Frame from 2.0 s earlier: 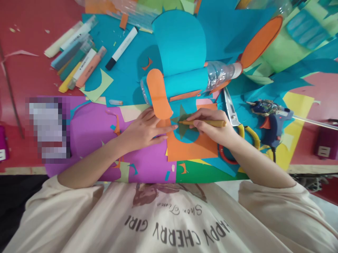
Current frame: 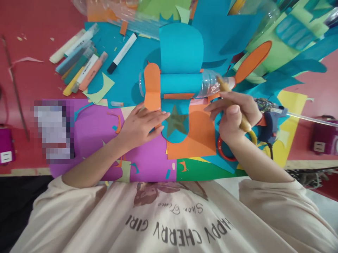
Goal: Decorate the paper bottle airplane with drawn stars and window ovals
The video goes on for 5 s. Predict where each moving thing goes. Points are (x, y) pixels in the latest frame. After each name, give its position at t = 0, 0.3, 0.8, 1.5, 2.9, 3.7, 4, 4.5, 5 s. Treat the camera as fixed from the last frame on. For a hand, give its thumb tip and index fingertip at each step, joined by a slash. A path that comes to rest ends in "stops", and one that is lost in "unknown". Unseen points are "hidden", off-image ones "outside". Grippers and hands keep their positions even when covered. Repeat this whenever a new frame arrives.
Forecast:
plastic bottle airplane with blue and orange paper: (181, 84) (174, 79) (172, 72) (182, 80) (178, 88) stops
yellow marker pen: (223, 100) (226, 79) (203, 101) hidden (209, 109) (191, 117) (188, 118) stops
left hand: (162, 124)/(171, 116) (149, 109)/(158, 103) (150, 119)/(157, 106) (151, 115)/(165, 108) (164, 132)/(174, 118) (166, 137)/(173, 130) stops

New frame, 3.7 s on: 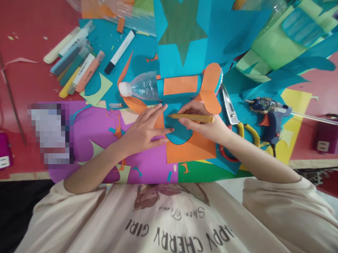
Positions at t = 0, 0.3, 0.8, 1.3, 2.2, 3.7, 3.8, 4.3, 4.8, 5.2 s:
yellow marker pen: (193, 118) (189, 119) (188, 119) (190, 120) (204, 117) (218, 120) (221, 120) (219, 115) (217, 116) (214, 120)
right hand: (177, 120)/(179, 118) (172, 121)/(173, 119) (173, 123)/(172, 120) (177, 122)/(176, 121) (191, 116)/(197, 119) (199, 118)/(196, 117) (199, 117)/(199, 114) (200, 111)/(200, 111) (201, 113)/(202, 113) (199, 115)/(200, 120)

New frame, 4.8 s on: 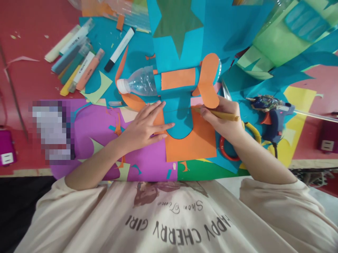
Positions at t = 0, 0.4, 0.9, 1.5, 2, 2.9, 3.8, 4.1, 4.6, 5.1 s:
yellow marker pen: (217, 114) (214, 118) (207, 127) (199, 137) (196, 141) (198, 122) (197, 112) (197, 115) (197, 119) (196, 124)
right hand: (200, 111)/(202, 111) (198, 113)/(200, 118) (190, 123)/(192, 127) (184, 134)/(185, 137) (181, 141)/(180, 142) (186, 127)/(179, 118) (188, 115)/(182, 107) (189, 117)/(181, 111) (189, 120)/(182, 117) (187, 125)/(180, 123)

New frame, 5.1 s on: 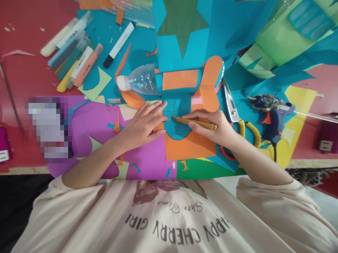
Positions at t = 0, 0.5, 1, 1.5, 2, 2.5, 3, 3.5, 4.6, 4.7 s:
yellow marker pen: (196, 123) (195, 127) (194, 132) (199, 130) (200, 110) (200, 113) (211, 120) (216, 124) (188, 120) (186, 120)
right hand: (187, 124)/(180, 121) (185, 128)/(179, 127) (184, 134)/(180, 134) (187, 129)/(182, 130) (191, 112)/(186, 105) (192, 114)/(185, 109) (200, 118)/(193, 123) (206, 122)/(203, 132) (180, 124)/(174, 119) (179, 125)/(174, 119)

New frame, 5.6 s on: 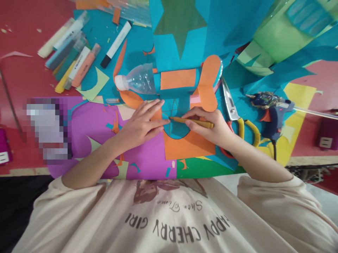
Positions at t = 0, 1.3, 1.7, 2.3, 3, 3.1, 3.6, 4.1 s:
plastic bottle airplane with blue and orange paper: (176, 81) (176, 81) (175, 81) (176, 78) (176, 73) stops
yellow marker pen: (193, 122) (213, 125) (215, 124) (208, 119) (198, 119) (198, 119) (199, 123) (198, 127)
right hand: (185, 122)/(182, 124) (203, 124)/(203, 133) (206, 123)/(207, 133) (204, 115)/(191, 118) (184, 119)/(180, 119) (184, 120)/(180, 119) (184, 124)/(181, 126) (184, 127)/(182, 132)

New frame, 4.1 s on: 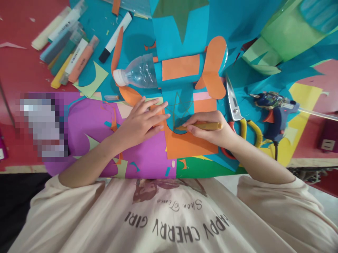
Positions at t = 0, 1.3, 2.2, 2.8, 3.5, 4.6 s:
yellow marker pen: (200, 126) (202, 119) (202, 122) (204, 122) (205, 119) (203, 124)
right hand: (185, 127)/(183, 132) (187, 120)/(182, 120) (186, 122)/(183, 125) (187, 122)/(185, 127) (188, 118)/(185, 120) (187, 124)/(185, 128)

